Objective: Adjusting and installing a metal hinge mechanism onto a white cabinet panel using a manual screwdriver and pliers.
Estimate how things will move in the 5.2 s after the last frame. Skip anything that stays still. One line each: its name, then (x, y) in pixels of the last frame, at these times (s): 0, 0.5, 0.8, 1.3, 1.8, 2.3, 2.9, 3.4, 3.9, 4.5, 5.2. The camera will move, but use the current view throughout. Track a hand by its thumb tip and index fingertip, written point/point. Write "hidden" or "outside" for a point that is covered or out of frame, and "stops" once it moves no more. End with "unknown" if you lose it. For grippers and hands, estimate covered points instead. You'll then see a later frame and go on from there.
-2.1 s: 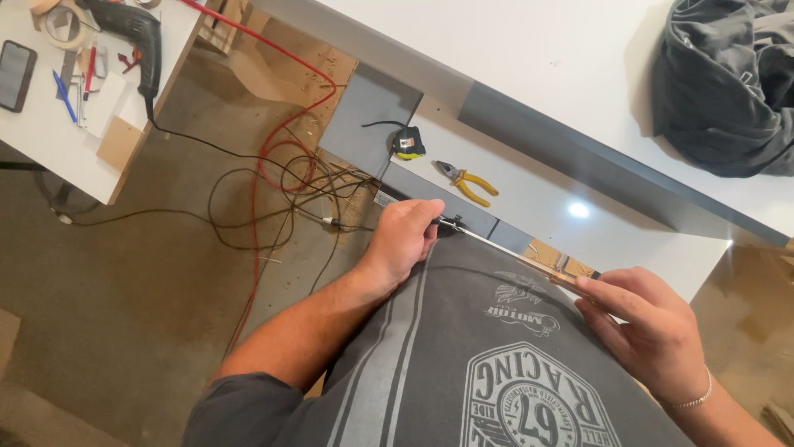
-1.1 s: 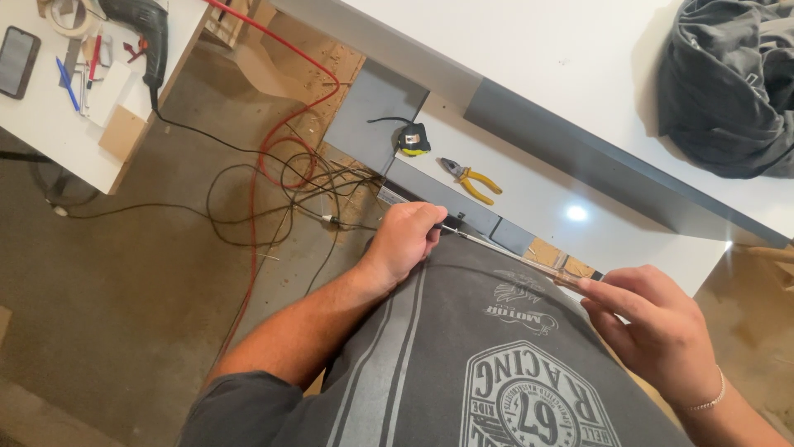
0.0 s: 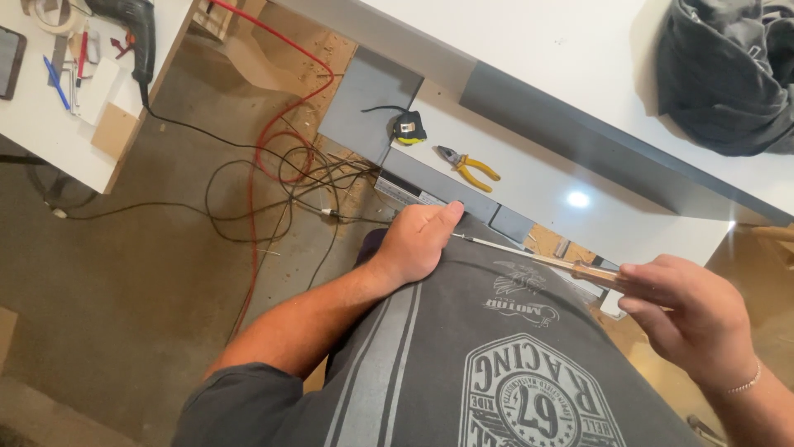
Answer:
screwdriver with amber handle: (571, 266) (568, 271) (558, 274) (560, 284) (562, 291) (564, 293) (563, 290) (559, 284) (564, 293) (560, 282) (561, 283)
left hand: (456, 205)/(426, 239) (458, 211)/(423, 241) (453, 208)/(425, 241) (464, 219)/(427, 239) (467, 219)/(430, 239) (472, 214)/(433, 240) (465, 213)/(433, 244) (460, 211)/(433, 246) (467, 215)/(429, 241) (462, 217)/(428, 242) (459, 204)/(431, 241)
right hand: (624, 299)/(630, 273) (621, 295)/(617, 278) (607, 307)/(610, 272) (601, 322)/(614, 291) (603, 326)/(603, 303) (603, 327)/(601, 304) (604, 327)/(612, 309) (597, 321)/(606, 304) (598, 324)/(597, 297) (605, 285)/(579, 288) (613, 327)/(611, 303)

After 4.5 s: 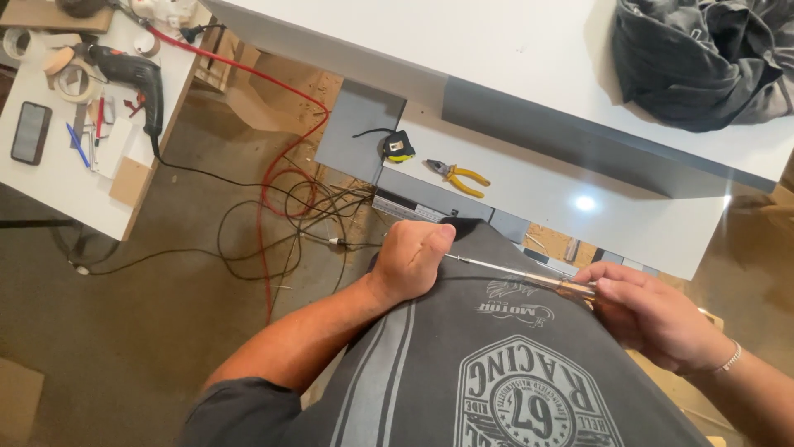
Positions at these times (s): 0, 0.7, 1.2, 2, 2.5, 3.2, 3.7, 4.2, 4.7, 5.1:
screwdriver with amber handle: (557, 283) (551, 283) (560, 268) (566, 266) (564, 269) (561, 266) (555, 268) (578, 235) (548, 190) (551, 203)
small silver screw: (452, 257) (444, 250) (444, 248) (445, 245) (445, 245) (443, 242) (445, 240) (464, 238) (488, 225) (488, 231)
left hand: (446, 227)/(417, 254) (444, 215)/(422, 254) (441, 213)/(424, 255) (442, 212)/(424, 253) (441, 211)/(420, 250) (438, 208)/(418, 247) (443, 209)/(416, 243) (459, 211)/(427, 241) (478, 204)/(486, 221) (481, 232)/(479, 214)
right hand: (600, 282)/(577, 288) (609, 322)/(600, 297) (626, 301)/(631, 279) (625, 295)/(652, 267) (638, 281)/(625, 269) (623, 294)/(628, 276) (600, 284)/(593, 269) (545, 250)/(569, 274) (492, 223)/(496, 255) (496, 229)/(493, 253)

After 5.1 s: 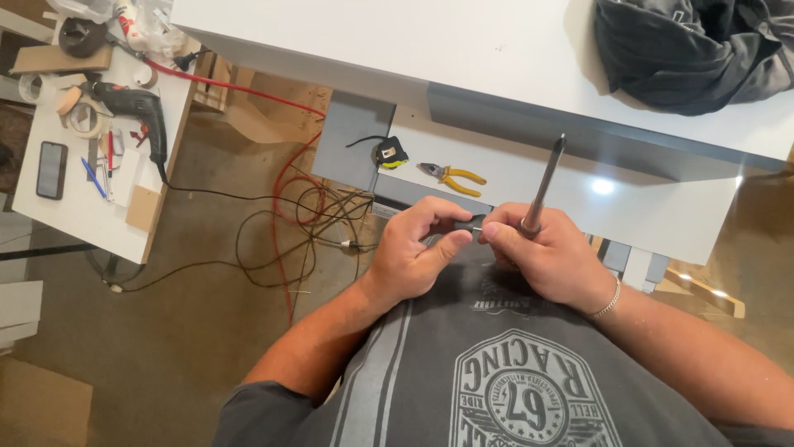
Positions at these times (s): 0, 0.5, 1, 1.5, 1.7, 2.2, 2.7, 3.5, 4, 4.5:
screwdriver with amber handle: (540, 196) (540, 213) (510, 237) (520, 226) (526, 217) (580, 197) (575, 216) (572, 215) (592, 234) (597, 210)
small black knob: (464, 226) (468, 228) (451, 229) (434, 230) (434, 230) (442, 229) (451, 227) (443, 221) (490, 237) (502, 238)
small silver screw: (478, 230) (480, 231) (469, 239) (479, 232) (482, 228) (527, 217) (524, 231) (522, 232) (521, 247) (522, 237)
left hand: (469, 232)/(467, 214) (470, 239)/(475, 219) (464, 221)/(453, 248) (428, 208)/(449, 243) (423, 207)/(449, 245) (480, 284)/(503, 318) (440, 204)/(464, 245) (432, 193)/(455, 245) (489, 231)/(486, 242) (509, 247)/(515, 234)
right hand: (486, 227)/(486, 251) (490, 228)/(484, 244) (482, 241)/(478, 245) (489, 234)/(483, 238) (492, 229)/(485, 234) (535, 220)/(531, 241) (531, 236)/(531, 250) (529, 236)/(527, 248) (529, 251)/(523, 254) (533, 234)/(523, 256)

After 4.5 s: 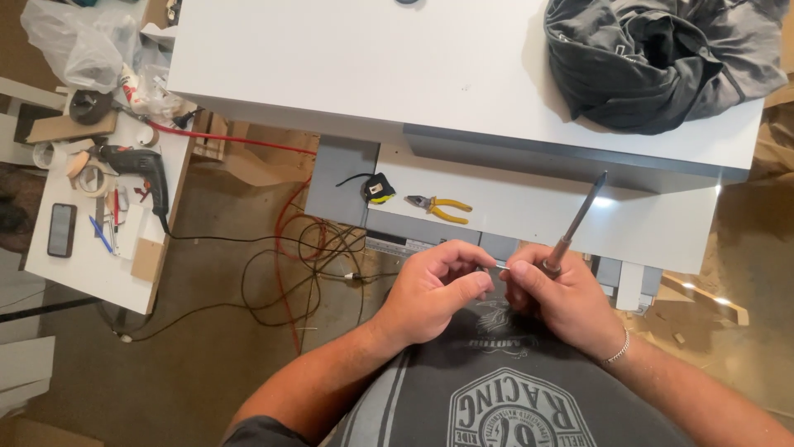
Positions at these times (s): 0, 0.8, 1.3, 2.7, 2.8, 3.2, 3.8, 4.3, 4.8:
screwdriver with amber handle: (568, 235) (559, 238) (544, 262) (549, 252) (550, 251) (627, 243) (643, 274) (647, 310) (685, 314)
small black knob: (480, 269) (478, 277) (476, 275) (461, 261) (460, 260) hidden hidden hidden hidden
small silver screw: (501, 266) (497, 277) (493, 276) (494, 269) (495, 268) (561, 253) (577, 278) (581, 297) (615, 292)
yellow-handled pliers: (438, 206) (438, 206) (438, 206) (438, 206) (438, 206) (438, 206) (442, 209) (400, 193) (386, 184)
gray hinged cabinet door: (568, 159) (568, 159) (568, 159) (568, 159) (568, 159) (568, 159) (568, 159) (568, 159) (542, 161)
left hand: (488, 278)/(492, 264) (490, 282)/(492, 274) (485, 275)/(487, 272) (462, 242)/(479, 254) (461, 241)/(478, 253) (400, 217)/(390, 240) (434, 213)/(441, 209) (394, 197)/(400, 194) (407, 140)/(394, 138)
right hand: (511, 262)/(505, 285) (507, 275)/(507, 299) (499, 275)/(493, 274) (505, 265)/(501, 268) (503, 261)/(499, 266) (573, 255)/(567, 263) (587, 282)/(583, 288) (588, 306)/(578, 309) (621, 301)/(617, 297)

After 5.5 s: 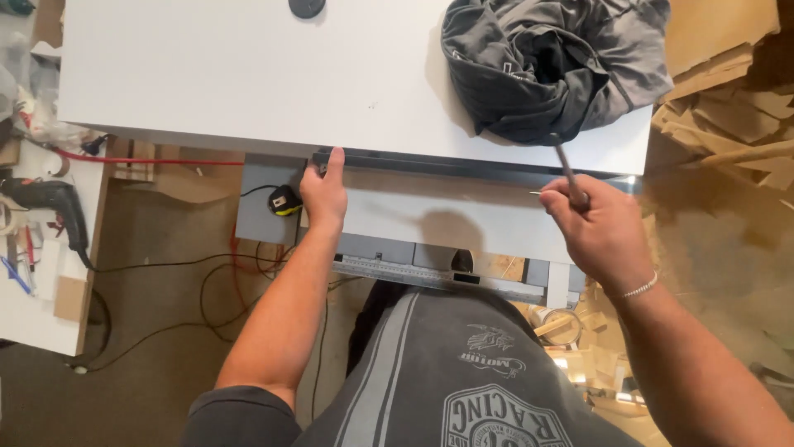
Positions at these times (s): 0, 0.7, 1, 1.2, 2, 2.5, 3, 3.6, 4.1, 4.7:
screwdriver with amber handle: (571, 180) (462, 189) (451, 206) (449, 207) (445, 212) (450, 235) (450, 204) (458, 190) (456, 189) (454, 201)
gray hinged cabinet door: (478, 171) (449, 206) (448, 208) (447, 210) (448, 208) (460, 211) (461, 191) (441, 169) (439, 167) (437, 183)
left hand: (336, 149)/(338, 169) (338, 214)/(343, 230) (343, 225)/(347, 240) (343, 226)/(348, 240) (346, 224)/(349, 237) (351, 212)/(354, 227) (419, 301)/(433, 298) (419, 322)/(429, 307) (464, 216)/(459, 206) (469, 210)/(464, 197)
right hand: (547, 196)/(546, 205) (462, 208)/(471, 210) (453, 226)/(463, 228) (450, 227)/(465, 229) (448, 232)/(458, 226) (465, 248)/(464, 226) (469, 218)/(472, 197) (478, 205)/(474, 188) (477, 205)/(475, 188) (474, 217)/(471, 200)

